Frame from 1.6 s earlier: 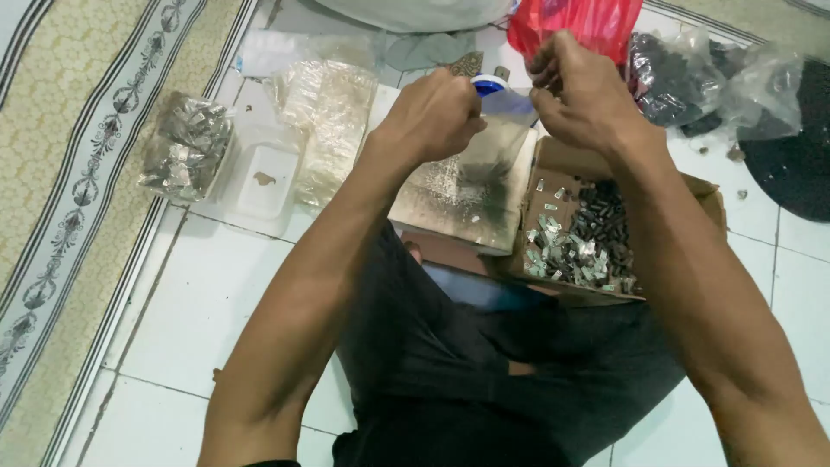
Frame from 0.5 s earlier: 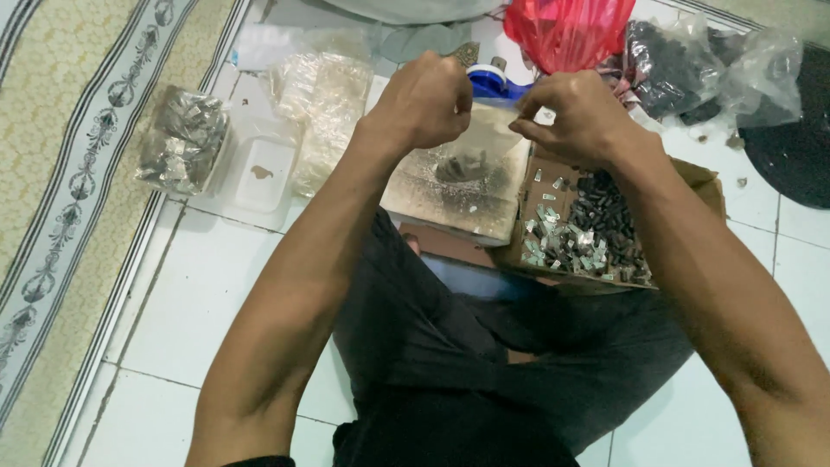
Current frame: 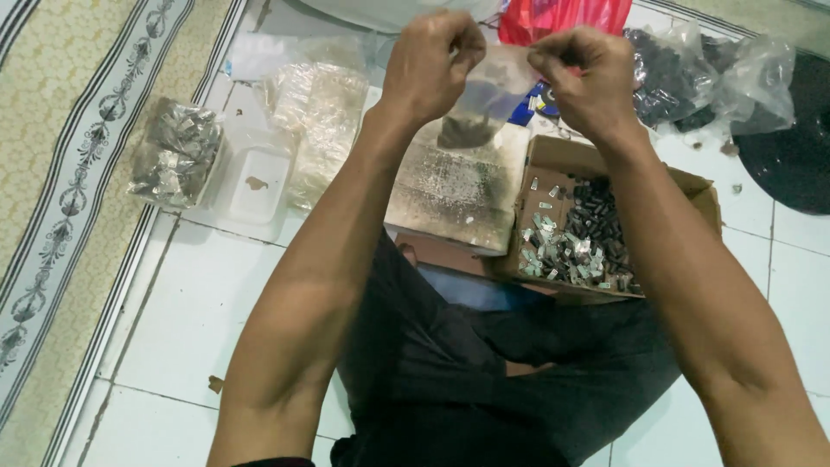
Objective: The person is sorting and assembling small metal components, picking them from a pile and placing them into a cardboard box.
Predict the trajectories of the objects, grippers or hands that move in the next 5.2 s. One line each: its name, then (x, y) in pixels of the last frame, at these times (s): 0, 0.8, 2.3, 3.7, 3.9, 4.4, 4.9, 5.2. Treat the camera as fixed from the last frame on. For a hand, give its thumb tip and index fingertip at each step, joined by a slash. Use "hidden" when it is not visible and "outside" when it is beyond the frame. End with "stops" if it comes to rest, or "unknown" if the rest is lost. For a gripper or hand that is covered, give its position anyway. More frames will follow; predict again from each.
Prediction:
small clear plastic bag of metal pieces: (480, 104) (457, 157) (457, 167) (456, 175) (456, 170) (473, 149) (470, 162) (467, 180)
left hand: (466, 56)/(472, 57) (442, 204)/(453, 201) (448, 216)/(447, 217) (429, 200)/(427, 199) (442, 211)/(451, 184) (456, 131)/(461, 124) (456, 149)/(457, 144) (452, 176)/(447, 173)
right hand: (534, 55)/(534, 55) (482, 214)/(476, 208) (471, 230)/(463, 219) (467, 216)/(462, 207) (471, 205)/(467, 199) (506, 135)/(503, 126) (491, 156)/(493, 147) (485, 172)/(487, 170)

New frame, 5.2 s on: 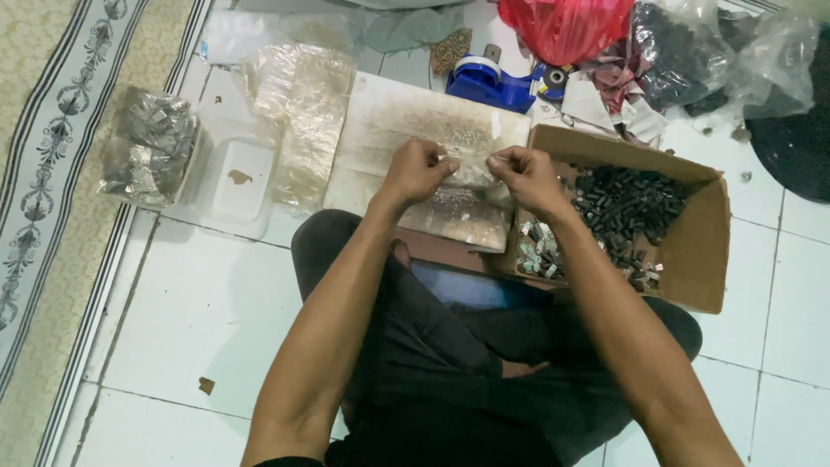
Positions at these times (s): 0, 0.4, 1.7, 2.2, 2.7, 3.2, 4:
small clear plastic bag of metal pieces: (469, 173) (459, 180) (451, 181) (460, 186) (461, 159) (463, 156) (468, 183)
left hand: (454, 169)/(448, 165) (445, 189)/(433, 188) (447, 205)/(445, 161) (442, 213)/(446, 173) (437, 183)/(435, 165) (449, 166)/(448, 123) (498, 127)/(491, 98)
right hand: (488, 164)/(491, 162) (476, 190)/(482, 180) (446, 199)/(459, 163) (467, 216)/(472, 179) (480, 194)/(470, 170) (467, 167)/(475, 127) (510, 119)/(510, 92)

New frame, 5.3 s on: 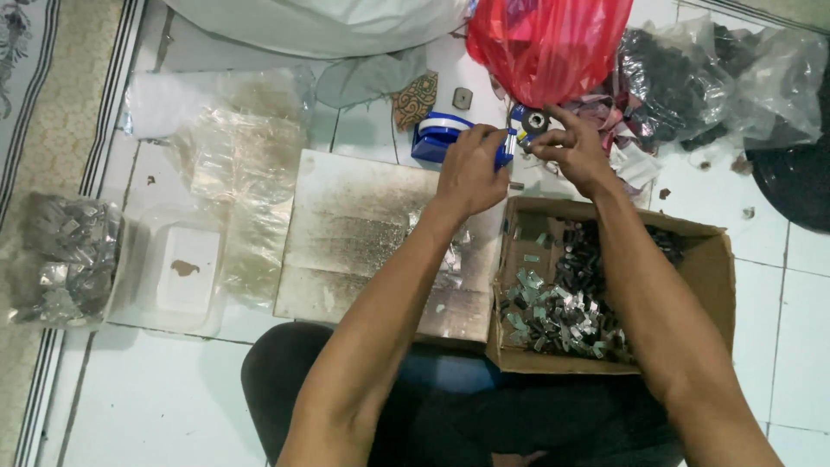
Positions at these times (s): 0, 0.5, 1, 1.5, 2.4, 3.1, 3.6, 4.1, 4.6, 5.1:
small clear plastic bag of metal pieces: (449, 259) (449, 259) (449, 259) (449, 259) (446, 228) (435, 253) (433, 255) (434, 265) stops
left hand: (503, 170)/(507, 131) (502, 162)/(496, 162) (497, 194)/(487, 208) (438, 171)/(413, 146) (427, 228)/(430, 204) (424, 268)/(408, 250) (410, 254)/(407, 256) (410, 258)/(403, 257) (409, 259)/(405, 256) (429, 278)/(406, 262)
right hand: (535, 154)/(546, 106) (509, 189)/(518, 114) (474, 246)/(468, 182) (489, 211)/(492, 211) (474, 213)/(485, 173) (460, 256)/(489, 219) (464, 256)/(482, 220) (466, 256)/(471, 243) (444, 265)/(452, 252) (434, 255)/(436, 235)

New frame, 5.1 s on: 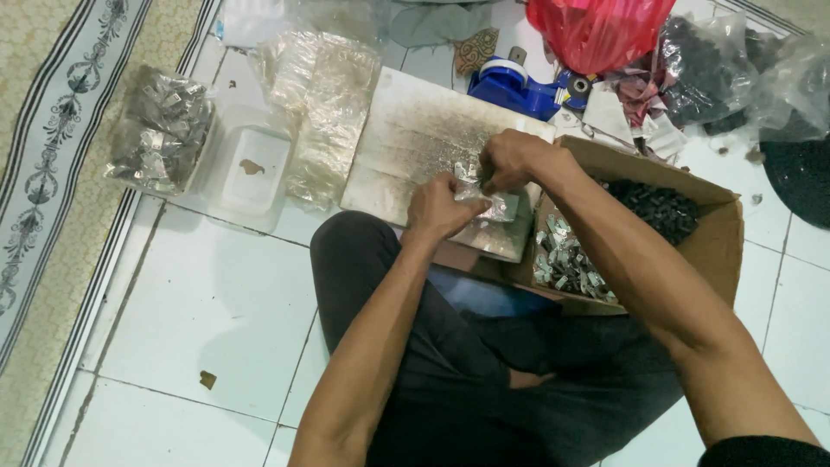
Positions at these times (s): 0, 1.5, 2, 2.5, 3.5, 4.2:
small clear plastic bag of metal pieces: (482, 193) (486, 193) (482, 191) (474, 185) (480, 179) (398, 142)
left hand: (483, 204)/(459, 195) (480, 204)/(458, 197) (466, 183)/(453, 183) (465, 211)/(473, 162) (467, 191)/(466, 180) (380, 145)/(370, 142)
right hand: (483, 194)/(484, 181) (488, 180)/(489, 176) (494, 164)/(497, 157) (473, 189)/(485, 153) (499, 183)/(497, 172) (409, 146)/(407, 120)

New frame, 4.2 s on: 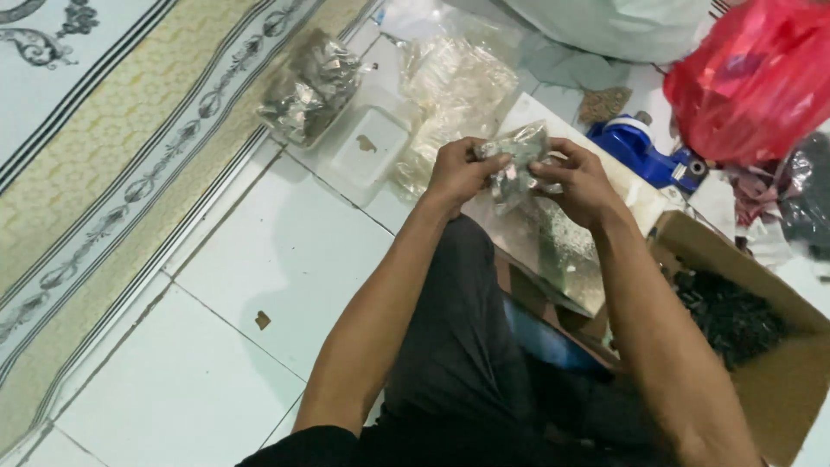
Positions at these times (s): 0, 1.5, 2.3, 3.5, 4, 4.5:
small clear plastic bag of metal pieces: (515, 163) (367, 154) (386, 150) stops
handful of small silver metal plates: hidden hidden (632, 319) (603, 325) (638, 321) (633, 292)
left hand: (508, 160)/(496, 155) (343, 155)/(351, 162) (604, 267)/(612, 250) (607, 346)/(601, 338) (648, 316)/(639, 307) (648, 286)/(646, 278)
right hand: (532, 169)/(538, 146) (386, 185)/(372, 152) (672, 316)/(673, 306) (605, 323)/(609, 318) (659, 323)/(656, 320) (638, 289)/(644, 278)

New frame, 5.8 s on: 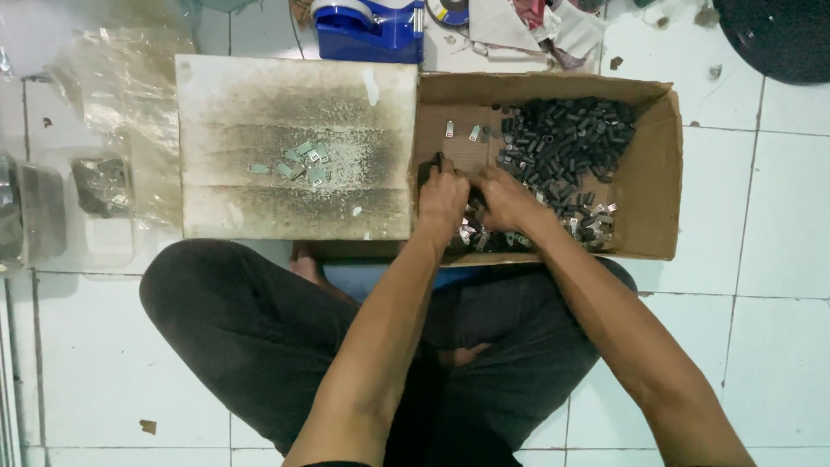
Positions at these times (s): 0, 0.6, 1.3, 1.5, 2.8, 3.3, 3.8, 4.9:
left hand: (454, 193)/(452, 183) (455, 204)/(454, 197) (475, 189)/(475, 178) (481, 195)/(477, 182) (362, 184)/(351, 163) (477, 180)/(458, 150) (463, 156)/(455, 154) (466, 238)/(466, 242)
right hand: (479, 215)/(470, 186) (473, 243)/(485, 231) (489, 228)/(487, 223) (499, 226)/(495, 215) (388, 185)/(382, 165) (482, 163)/(494, 147) (481, 162)/(484, 150) (479, 227)/(476, 216)

